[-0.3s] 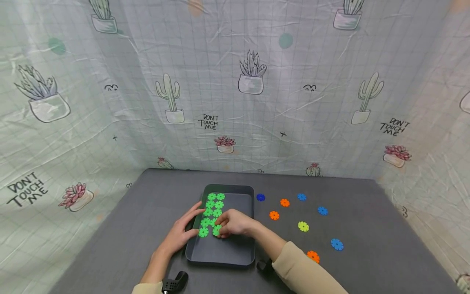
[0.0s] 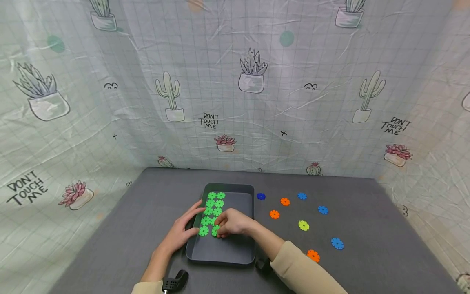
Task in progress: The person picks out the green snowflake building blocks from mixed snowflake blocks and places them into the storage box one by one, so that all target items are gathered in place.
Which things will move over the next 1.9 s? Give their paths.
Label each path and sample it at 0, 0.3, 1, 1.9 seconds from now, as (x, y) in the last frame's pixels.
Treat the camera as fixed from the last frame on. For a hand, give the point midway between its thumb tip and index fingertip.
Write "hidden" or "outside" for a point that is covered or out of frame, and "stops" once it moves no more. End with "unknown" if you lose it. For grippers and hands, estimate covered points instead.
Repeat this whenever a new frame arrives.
right hand: (214, 231) (214, 231) (217, 224) (249, 203)

